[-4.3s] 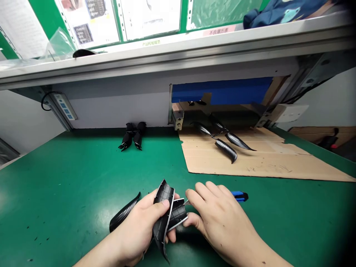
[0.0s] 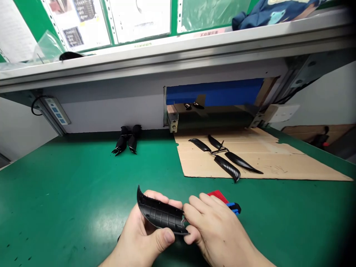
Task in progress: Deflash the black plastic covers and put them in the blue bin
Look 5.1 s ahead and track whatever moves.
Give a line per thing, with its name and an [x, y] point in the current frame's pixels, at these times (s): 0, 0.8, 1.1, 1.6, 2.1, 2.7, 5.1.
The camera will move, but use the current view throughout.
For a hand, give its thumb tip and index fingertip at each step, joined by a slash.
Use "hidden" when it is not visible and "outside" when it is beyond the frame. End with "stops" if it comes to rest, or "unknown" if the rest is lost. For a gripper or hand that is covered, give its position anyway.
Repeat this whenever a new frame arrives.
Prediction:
blue utility knife: [231, 208] [198, 200] [203, 203] [189, 207] [229, 205] hidden hidden
curved black plastic cover: [160, 214] [123, 195] [138, 215] [132, 207] [129, 218] [133, 222] hidden
curved black plastic cover: [133, 228] [133, 228] [144, 216] [163, 200] [165, 209] [168, 212] hidden
left hand: [173, 231]/[165, 203] [137, 189]/[140, 190] [142, 233]/[142, 214] [156, 201]/[152, 185] [155, 210]/[149, 190] [159, 213]/[151, 194] unknown
right hand: [181, 220]/[194, 229] [203, 205]/[188, 202] [185, 202]/[188, 197] [186, 233]/[180, 205] [186, 235]/[186, 211] [193, 238]/[202, 234] unknown

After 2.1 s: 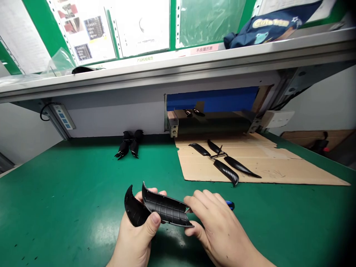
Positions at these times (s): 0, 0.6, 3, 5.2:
right hand: [185, 229]/[185, 210] [191, 232]/[200, 231] unknown

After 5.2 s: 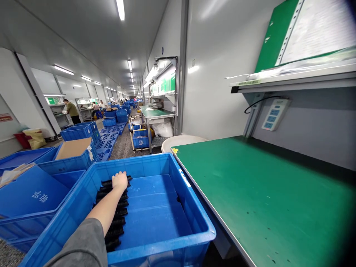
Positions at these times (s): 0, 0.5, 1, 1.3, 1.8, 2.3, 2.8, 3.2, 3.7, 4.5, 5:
left hand: [129, 179]/[126, 175] [168, 172]/[165, 168] unknown

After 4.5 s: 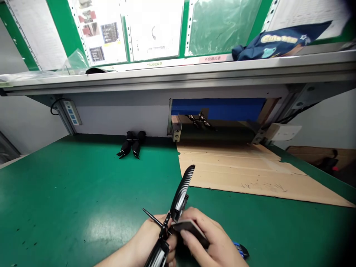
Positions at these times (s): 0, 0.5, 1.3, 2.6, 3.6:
red sanding pad: [191, 231] [204, 212] [207, 209] [179, 214] [179, 214]
black sprue with attached covers: [167, 224] [168, 226] [160, 233] [162, 231] [147, 195]
left hand: [176, 211]/[180, 226] [178, 215]/[181, 225] [165, 198]/[169, 190] [153, 195]/[150, 212] [141, 176]/[138, 190]
right hand: [188, 219]/[186, 219] [197, 205]/[190, 204] [212, 205]/[200, 194] [194, 211]/[194, 210] [169, 266]/[164, 229]

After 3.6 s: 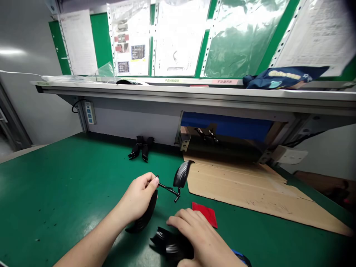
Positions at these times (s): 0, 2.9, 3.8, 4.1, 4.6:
blue utility knife: [240, 257] [240, 257] [204, 212] [233, 209] [235, 218]
curved black plastic cover: hidden [172, 213] [177, 227] [177, 235] [175, 239]
curved black plastic cover: [171, 245] [173, 260] stops
left hand: [158, 176]/[154, 189] [177, 194]/[184, 198] [186, 219]/[186, 241] [186, 228]/[190, 254] [182, 230]/[181, 256]
right hand: [176, 262]/[174, 227] [193, 214]/[188, 195] [206, 216]/[195, 214] [193, 235]/[193, 217] [190, 228]/[200, 238]

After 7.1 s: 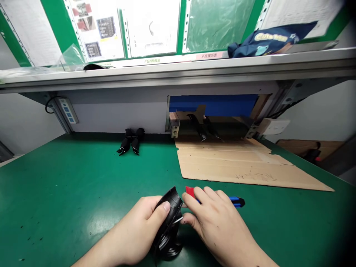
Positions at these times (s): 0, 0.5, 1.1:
blue utility knife: [231, 202] [234, 204] [203, 200]
curved black plastic cover: [168, 211] [173, 218] [172, 219]
curved black plastic cover: [169, 232] [172, 236] [177, 228]
left hand: [173, 199]/[174, 221] [175, 209]/[181, 229] [175, 206]/[173, 229]
right hand: [180, 208]/[188, 204] [191, 206]/[191, 212] [192, 197]/[192, 206]

